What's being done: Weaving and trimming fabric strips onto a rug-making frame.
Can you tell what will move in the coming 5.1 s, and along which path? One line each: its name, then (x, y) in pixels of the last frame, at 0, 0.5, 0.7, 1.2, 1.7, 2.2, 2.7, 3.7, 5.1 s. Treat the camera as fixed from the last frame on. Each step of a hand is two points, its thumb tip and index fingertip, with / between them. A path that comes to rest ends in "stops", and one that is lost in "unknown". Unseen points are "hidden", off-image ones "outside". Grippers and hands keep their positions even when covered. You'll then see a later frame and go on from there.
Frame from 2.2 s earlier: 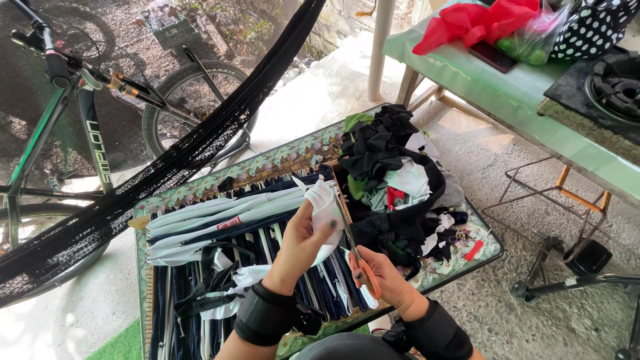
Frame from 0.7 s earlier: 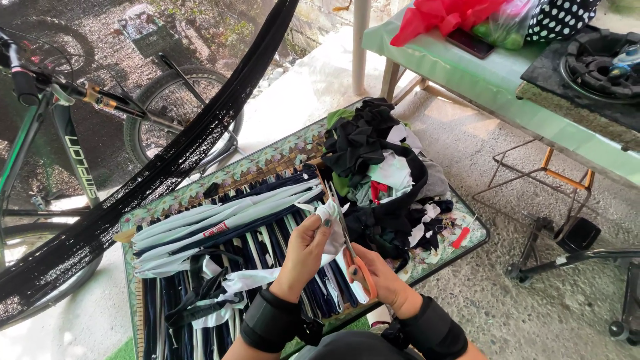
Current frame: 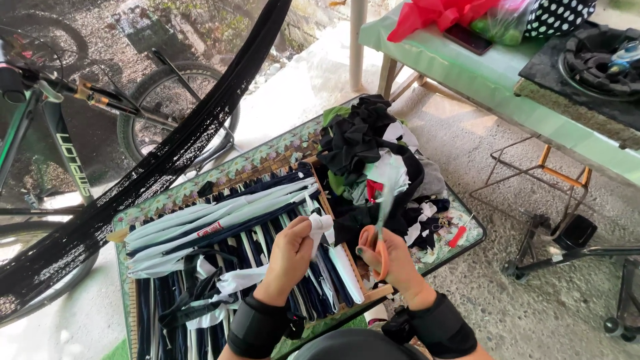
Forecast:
orange-handled scissors: (379, 234) (316, 208) (314, 207) (420, 205) (306, 252) (334, 263) (392, 257) (378, 213) (410, 227)
long knotted black-and-white fabric strip: (319, 230) (265, 252) (248, 257) (242, 243) (238, 245) (275, 243) (346, 228) (327, 231) (305, 227)
left hand: (310, 237)/(324, 225) (261, 258)/(267, 246) (238, 266)/(242, 252) (237, 255)/(238, 242) (242, 247)/(242, 236) (287, 247)/(284, 237) (356, 233)/(358, 223) (336, 231)/(331, 228) (299, 224)/(293, 213)
right hand: (361, 250)/(365, 248) (325, 225)/(330, 220) (324, 221)/(327, 218) (412, 223)/(416, 218) (305, 278)/(317, 256) (338, 278)/(342, 261) (384, 276)/(395, 267) (364, 233)/(367, 230) (405, 235)/(399, 238)

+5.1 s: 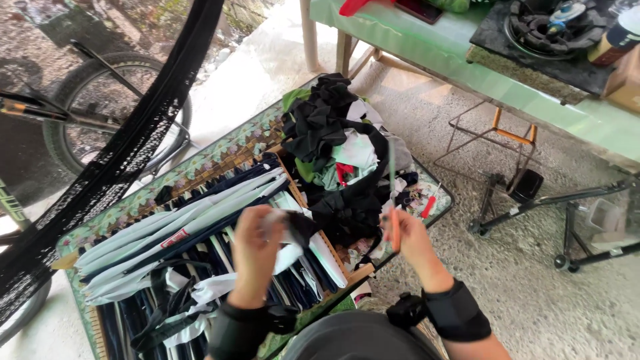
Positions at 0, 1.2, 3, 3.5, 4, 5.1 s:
long knotted black-and-white fabric strip: (285, 226) (211, 291) (288, 279) (274, 226) hidden (275, 210)
left hand: (279, 223)/(271, 212) (135, 350)/(123, 348) (238, 317)/(231, 310) (315, 245)/(303, 212) (101, 320)/(99, 307) (174, 238)/(173, 223)
right hand: (389, 220)/(383, 223) (358, 221)/(363, 216) unknown

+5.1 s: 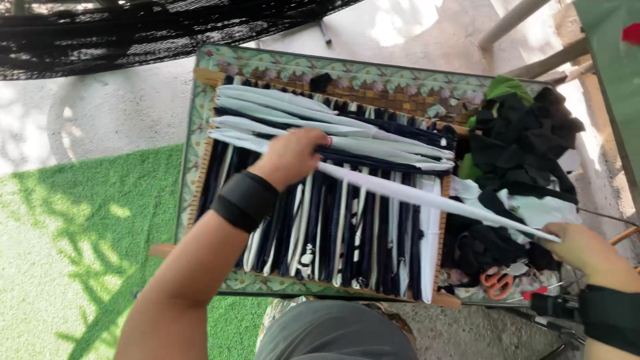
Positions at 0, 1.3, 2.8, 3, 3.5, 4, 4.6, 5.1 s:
long knotted black-and-white fabric strip: (410, 195) (424, 175) (411, 178) (408, 180) (390, 190) (410, 215) (339, 207) (299, 213)
left hand: (317, 156)/(324, 140) (414, 172)/(409, 172) (404, 176)/(409, 173) (397, 177)/(406, 171) (391, 205)/(382, 202) (378, 180)/(382, 189) (324, 187)/(318, 202) (269, 222)/(281, 212)
right hand: (539, 241)/(540, 239) (433, 176)/(434, 171) (409, 190)/(414, 186) (403, 215)/(407, 200) (405, 165)/(388, 184) (446, 224)/(454, 212) (327, 236)/(339, 232) (289, 251)/(291, 238)

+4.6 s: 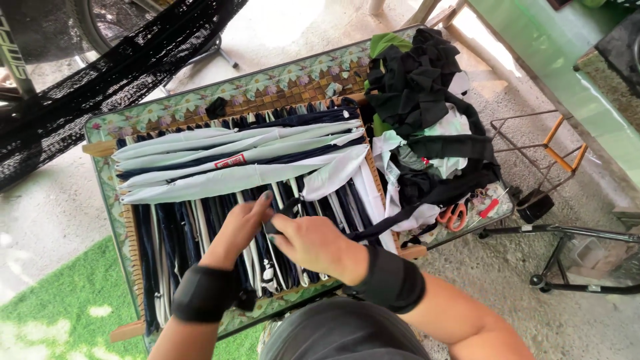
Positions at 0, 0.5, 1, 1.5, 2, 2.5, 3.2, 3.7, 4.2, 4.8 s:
long knotted black-and-white fabric strip: (285, 212) (248, 233) (295, 238) (263, 224) (297, 235) (301, 232) (290, 221) (293, 222) (306, 219) (318, 191)
left hand: (268, 199)/(272, 214) (223, 253)/(232, 239) (186, 250)/(188, 229) (134, 220)/(141, 213) (162, 235)/(167, 232) (168, 242)/(170, 227) (151, 200)/(157, 197) (150, 195)/(150, 190) (156, 196)/(154, 198) (159, 197)/(157, 198)
right hand: (277, 244)/(287, 235) (250, 272)/(248, 259) (449, 206)/(449, 197) (361, 233)/(361, 220) (510, 210)/(506, 199) (423, 225)/(426, 213) (406, 239)/(415, 227) (409, 235)/(420, 226) (441, 212)/(443, 211) (462, 180)/(476, 184)

